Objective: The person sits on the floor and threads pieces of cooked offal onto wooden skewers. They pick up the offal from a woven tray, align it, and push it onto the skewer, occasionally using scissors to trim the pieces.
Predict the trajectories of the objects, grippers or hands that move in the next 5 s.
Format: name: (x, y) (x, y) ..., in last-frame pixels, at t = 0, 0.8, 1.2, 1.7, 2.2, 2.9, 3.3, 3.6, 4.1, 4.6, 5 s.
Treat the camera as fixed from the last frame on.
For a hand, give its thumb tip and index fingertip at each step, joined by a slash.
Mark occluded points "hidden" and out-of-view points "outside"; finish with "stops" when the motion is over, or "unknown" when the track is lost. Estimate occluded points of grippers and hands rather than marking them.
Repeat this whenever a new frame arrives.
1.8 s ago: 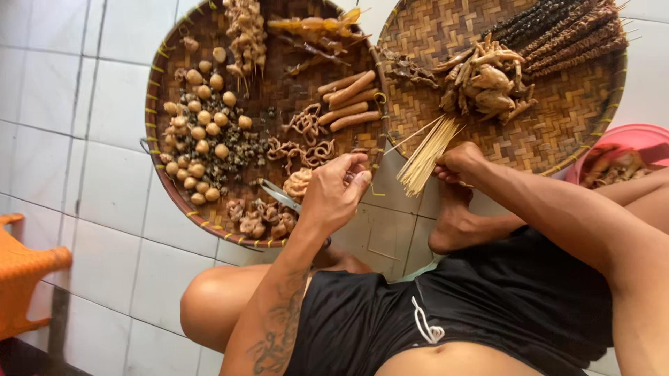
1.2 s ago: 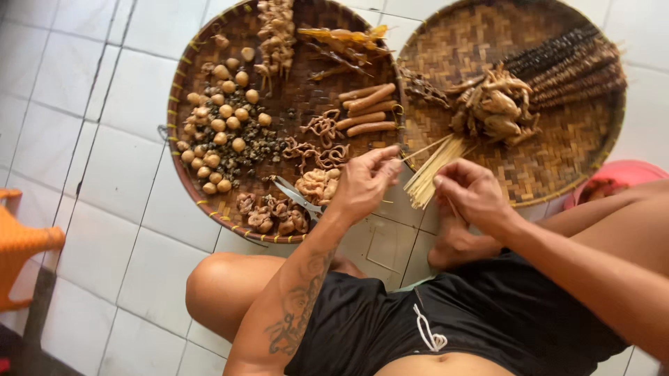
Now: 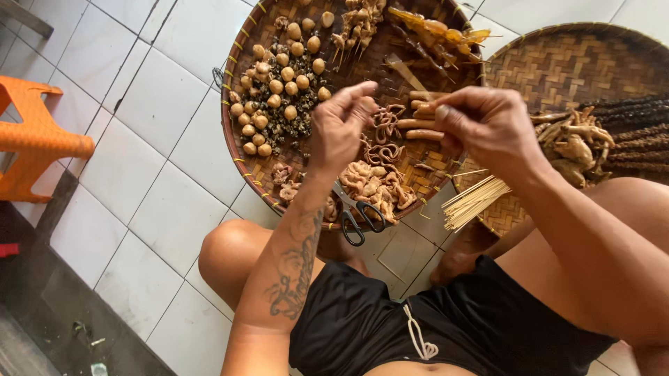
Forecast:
wooden skewer: (423, 90) (448, 72) (447, 75) (435, 75) (405, 120) (408, 126) (412, 123) (405, 128) (407, 130) (411, 138) (410, 137)
long strip of cooked intestine: (386, 121) (390, 114) (395, 107) (360, 73) (360, 100) (375, 106) (379, 104) (385, 110) (398, 117) (390, 115) (397, 119)
left hand: (370, 98)/(377, 90) (397, 133)/(389, 124) (399, 98)/(395, 107) (336, 54)/(335, 49) (346, 87)/(355, 88) (365, 101)/(372, 96) (370, 103)/(382, 90) (378, 104)/(388, 101) (393, 111)/(397, 109) (382, 111)/(391, 110) (390, 111)/(396, 110)
right hand: (436, 112)/(430, 112) (457, 88)/(453, 86) (450, 89)/(447, 89) (441, 90)/(438, 89) (417, 128)/(413, 126) (421, 134)/(416, 134) (427, 132)/(423, 131) (412, 137)/(406, 129) (402, 124)/(400, 124) (412, 112)/(409, 117) (396, 126)/(399, 129)

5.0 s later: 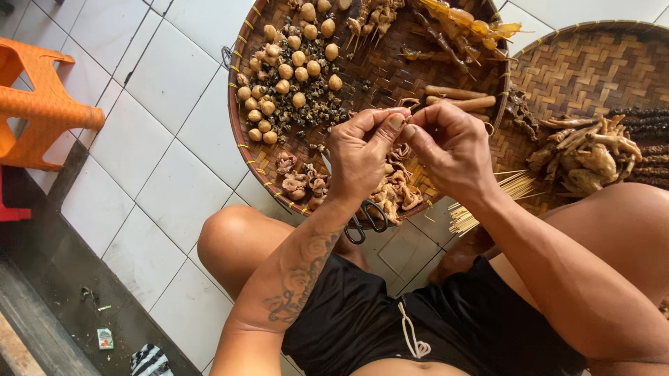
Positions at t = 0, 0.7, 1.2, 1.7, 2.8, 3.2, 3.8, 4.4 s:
wooden skewer: (418, 141) (410, 160) (416, 158) (437, 131) (443, 141) (435, 149) stops
long strip of cooked intestine: (406, 120) (366, 111) (379, 113) (399, 111) (399, 126) (394, 136) (399, 133) (403, 134)
left hand: (399, 112)/(406, 110) (353, 99)/(363, 97) (370, 106)/(378, 102) (385, 119)/(394, 105) (389, 127)/(398, 105) (390, 120)/(393, 108) (397, 124)/(396, 113) (366, 114)/(358, 78)
right hand: (404, 127)/(407, 130) (525, 54)/(523, 68) (432, 120)/(419, 110) (446, 137)/(436, 136) (451, 146)/(445, 143) (442, 155)/(435, 148) stops

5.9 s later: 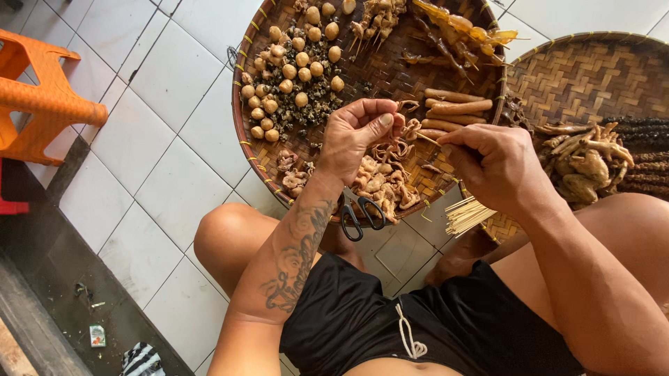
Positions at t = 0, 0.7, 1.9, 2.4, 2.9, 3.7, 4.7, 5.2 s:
wooden skewer: (438, 145) (443, 132) (436, 148) (438, 148) (432, 147) (440, 147) (434, 149) (439, 137)
long strip of cooked intestine: (408, 131) (416, 116) (404, 134) (405, 134) (409, 133) (413, 133) (409, 135) (417, 127)
left hand: (392, 119)/(395, 109) (409, 131)/(406, 107) (390, 123)/(391, 111) (390, 122)/(393, 112) (402, 121)/(401, 108) (395, 127)/(398, 116) (393, 124)/(397, 115) (405, 133)/(406, 112)

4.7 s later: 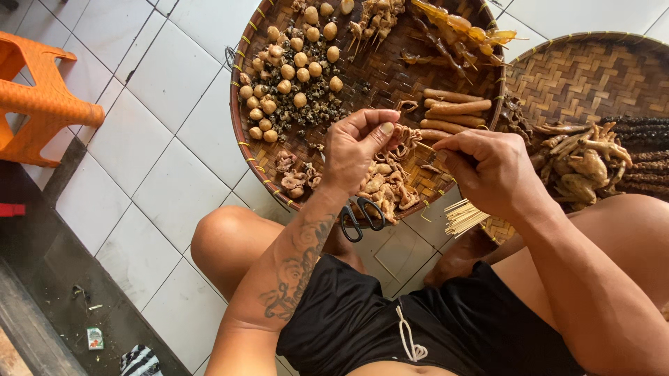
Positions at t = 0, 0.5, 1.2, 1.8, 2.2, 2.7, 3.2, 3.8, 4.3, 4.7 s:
wooden skewer: (433, 149) (437, 137) (441, 145) (435, 149) (433, 149) (432, 149) (444, 141) (434, 151) (430, 148) (443, 143)
long strip of cooked intestine: (408, 136) (415, 128) (417, 131) (414, 137) (413, 139) (412, 137) (421, 128) (410, 139) (418, 141) (425, 131)
left hand: (391, 125)/(396, 115) (404, 134)/(405, 112) (393, 122)/(394, 114) (393, 122)/(396, 114) (385, 123)/(392, 112) (396, 123)/(400, 119) (396, 129)/(397, 115) (390, 126)/(403, 116) (404, 135)/(411, 124) (396, 128)/(399, 120)
right hand: (441, 154)/(434, 149) (447, 145)/(439, 145) (449, 149)/(443, 147) (445, 152)/(438, 152) (445, 153)/(436, 151) (443, 153)/(435, 150) (453, 145)/(446, 143) (443, 156)/(437, 154) (438, 155)/(429, 154) (449, 144)/(443, 144)

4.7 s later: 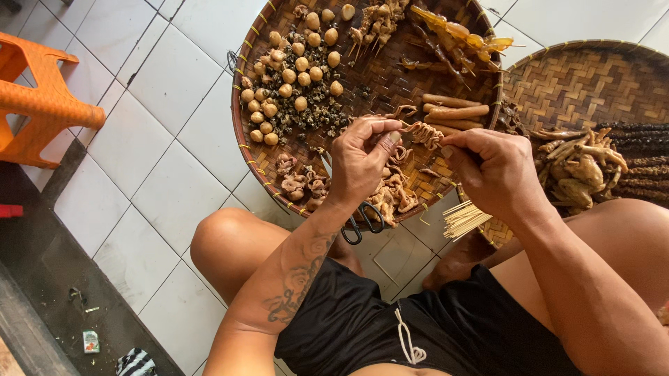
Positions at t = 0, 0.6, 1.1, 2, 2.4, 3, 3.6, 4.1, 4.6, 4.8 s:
wooden skewer: (442, 146) (443, 147) (435, 158) (445, 147) (439, 154) (434, 156) (426, 153) (389, 133) (370, 115) (378, 113)
long strip of cooked intestine: (424, 135) (424, 137) (417, 149) (424, 136) (419, 144) (414, 146) (410, 143) (364, 115) (390, 136) (406, 150)
left hand: (396, 131)/(399, 124) (394, 129)/(397, 120) (396, 133)/(399, 124) (403, 138)/(401, 119) (393, 126)/(398, 121) (388, 123)/(401, 125) (393, 127)/(408, 132) (344, 96)/(364, 100) (372, 116)/(387, 120) (398, 128)/(410, 132)
right hand: (448, 148)/(442, 147) (449, 152)/(444, 151) (443, 158)/(435, 157) (453, 154)/(444, 152) (449, 157)/(440, 154) (442, 158)/(435, 157) (432, 157)/(426, 157) (431, 165)/(420, 166) (419, 173)/(417, 175) (411, 164)/(410, 169)

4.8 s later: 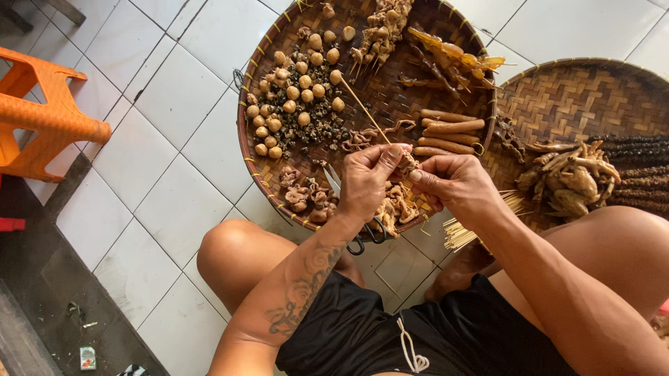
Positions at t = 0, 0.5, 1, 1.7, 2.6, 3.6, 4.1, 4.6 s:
wooden skewer: (378, 128) (375, 124) (372, 126) (369, 130) (382, 113) (420, 90) stops
long strip of cooked intestine: (406, 163) (400, 153) (399, 160) (398, 163) (404, 145) (440, 123) stops
curled strip of cooked intestine: (361, 138) (361, 138) (361, 138) (361, 138) hidden (379, 134) (394, 143) (389, 135)
left hand: (398, 143)/(409, 146) (419, 152)/(411, 166) (394, 140)/(399, 155) (394, 145)/(394, 158) (386, 132)/(385, 116) (373, 122)/(377, 121) (385, 147)/(390, 141) (378, 161)/(377, 162)
right hand: (410, 176)/(410, 181) (405, 170)/(407, 175) (406, 174)/(409, 180) (407, 177)/(411, 181) (414, 169)/(416, 176) (448, 149)/(451, 154) stops

